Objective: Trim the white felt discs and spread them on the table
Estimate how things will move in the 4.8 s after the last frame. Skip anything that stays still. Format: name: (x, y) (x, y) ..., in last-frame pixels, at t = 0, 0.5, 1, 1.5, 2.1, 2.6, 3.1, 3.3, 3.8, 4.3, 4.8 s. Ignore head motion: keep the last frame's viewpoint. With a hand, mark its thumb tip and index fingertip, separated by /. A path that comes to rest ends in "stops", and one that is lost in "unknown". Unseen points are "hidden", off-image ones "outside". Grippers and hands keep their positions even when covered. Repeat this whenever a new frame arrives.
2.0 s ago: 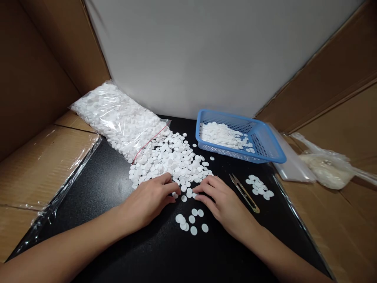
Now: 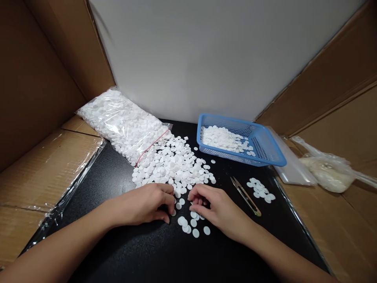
left hand: (170, 215)/(171, 219) (171, 200)/(174, 200) (173, 202)/(174, 206) (171, 188)/(177, 191) (173, 195)/(172, 198) (173, 198)/(178, 196) (167, 191)/(172, 195) (169, 199)/(173, 198) (171, 191)/(176, 195) (186, 198)/(185, 198) (189, 195)/(188, 198)
right hand: (192, 203)/(192, 206) (184, 207)/(182, 203) (196, 188)/(197, 195) (191, 199)/(190, 203) (189, 195)/(189, 200) (195, 187)/(189, 191) (191, 185)/(189, 190) (196, 190)/(196, 197) (192, 199)/(194, 202) (210, 184)/(210, 189) (237, 182)/(241, 184)

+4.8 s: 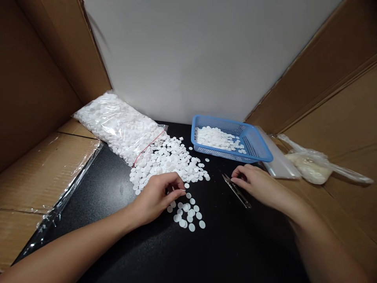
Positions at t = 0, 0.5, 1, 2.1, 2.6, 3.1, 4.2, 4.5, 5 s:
metal thread snips: (237, 192) (237, 182) (191, 189) (184, 197) (183, 195) (182, 193) (180, 194) (180, 194) (184, 199)
white felt disc: hidden (182, 192) (181, 192) (183, 198) (183, 203) (180, 193) (181, 195) (181, 196) (181, 199)
left hand: (185, 192)/(183, 194) (188, 193)/(186, 190) (189, 192)/(186, 192) (192, 197)/(190, 203) (193, 201)/(188, 207) (190, 192)/(182, 194) (191, 194)/(187, 198) stops
right hand: (230, 178)/(233, 180) (226, 174)/(234, 180) (198, 195)/(185, 181) (195, 200)/(180, 188) (196, 200)/(181, 192) (196, 198)/(181, 183) (194, 199)/(179, 186) (196, 199)/(181, 187) (197, 200)/(181, 190)

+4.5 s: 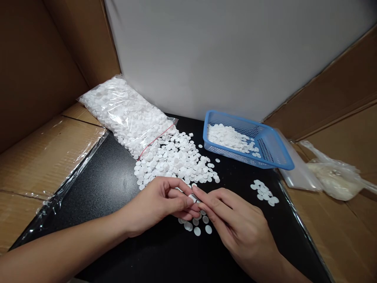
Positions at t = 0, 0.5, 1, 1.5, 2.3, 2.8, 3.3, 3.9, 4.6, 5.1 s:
metal thread snips: (194, 198) (198, 204) (214, 173) (235, 173) (233, 173) (238, 187) stops
white felt disc: (192, 198) (192, 201) (191, 196) (193, 199) (197, 198) (184, 195) (188, 200) hidden hidden hidden
left hand: (204, 199)/(197, 201) (204, 200)/(199, 203) (199, 200)/(201, 197) (196, 203)/(202, 199) (193, 197)/(199, 202) (182, 195)/(191, 198) (186, 199)/(193, 201) (170, 186)/(178, 188) (176, 190)/(186, 190) (180, 201)/(186, 206)
right hand: (207, 202)/(191, 188) (208, 203)/(191, 190) (221, 182)/(209, 166) (234, 174)/(231, 167) (232, 174)/(230, 168) (218, 181)/(218, 198) (195, 199)/(194, 205) (231, 175)/(226, 181) (203, 200)/(203, 204) (194, 186)/(191, 187)

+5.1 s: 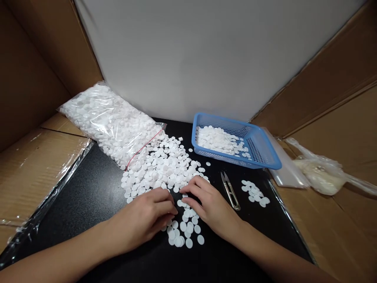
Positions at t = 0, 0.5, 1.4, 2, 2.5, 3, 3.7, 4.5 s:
left hand: (170, 215)/(177, 219) (159, 192)/(170, 193) (166, 200)/(175, 195) (168, 194)/(174, 196) (172, 195)/(172, 200) (163, 202)/(167, 205) (169, 194)/(177, 194) (170, 209)/(182, 196)
right hand: (185, 196)/(182, 198) (191, 201)/(185, 200) (192, 193)/(194, 201) (185, 197)/(183, 201) (185, 191)/(182, 192) (190, 203)/(188, 210) (194, 197)/(190, 203) (200, 201)/(197, 207)

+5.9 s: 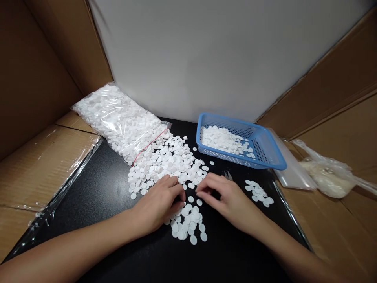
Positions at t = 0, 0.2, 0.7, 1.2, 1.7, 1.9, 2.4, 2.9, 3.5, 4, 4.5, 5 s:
left hand: (180, 201)/(183, 204) (181, 203)/(182, 211) (167, 189)/(176, 194) (170, 197)/(180, 203) (166, 189)/(170, 190) (169, 190)/(170, 189) (175, 187)/(170, 188) (171, 192)/(170, 197) (165, 185)/(164, 185) (166, 191)/(163, 186) (168, 196)/(164, 201) (165, 183)/(167, 184)
right hand: (198, 192)/(198, 198) (200, 184)/(197, 187) (195, 188)/(193, 194) (200, 195)/(198, 198) (200, 189)/(201, 194) (195, 194)/(196, 200) (187, 186)/(186, 190) (186, 186)/(186, 189) (186, 187)/(189, 191) (187, 178)/(186, 181) (186, 193)/(193, 198) (190, 180)/(190, 186)

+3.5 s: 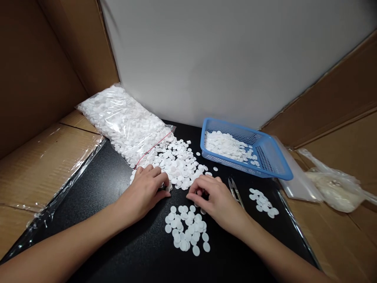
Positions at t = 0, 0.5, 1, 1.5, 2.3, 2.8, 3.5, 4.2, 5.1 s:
left hand: (167, 189)/(166, 189) (169, 195)/(166, 190) (171, 201)/(167, 206) (167, 187)/(169, 188) (168, 188)/(168, 189) (169, 200)/(173, 201) (159, 172)/(162, 177) (167, 194)/(169, 194) (163, 183)/(169, 188)
right hand: (189, 192)/(192, 197) (191, 183)/(190, 186) (189, 198)/(196, 204) (194, 185)/(193, 191) (193, 194)/(199, 203) (189, 185)/(184, 187) (251, 196)/(257, 206) (196, 191)/(195, 196) (193, 196)/(181, 193)

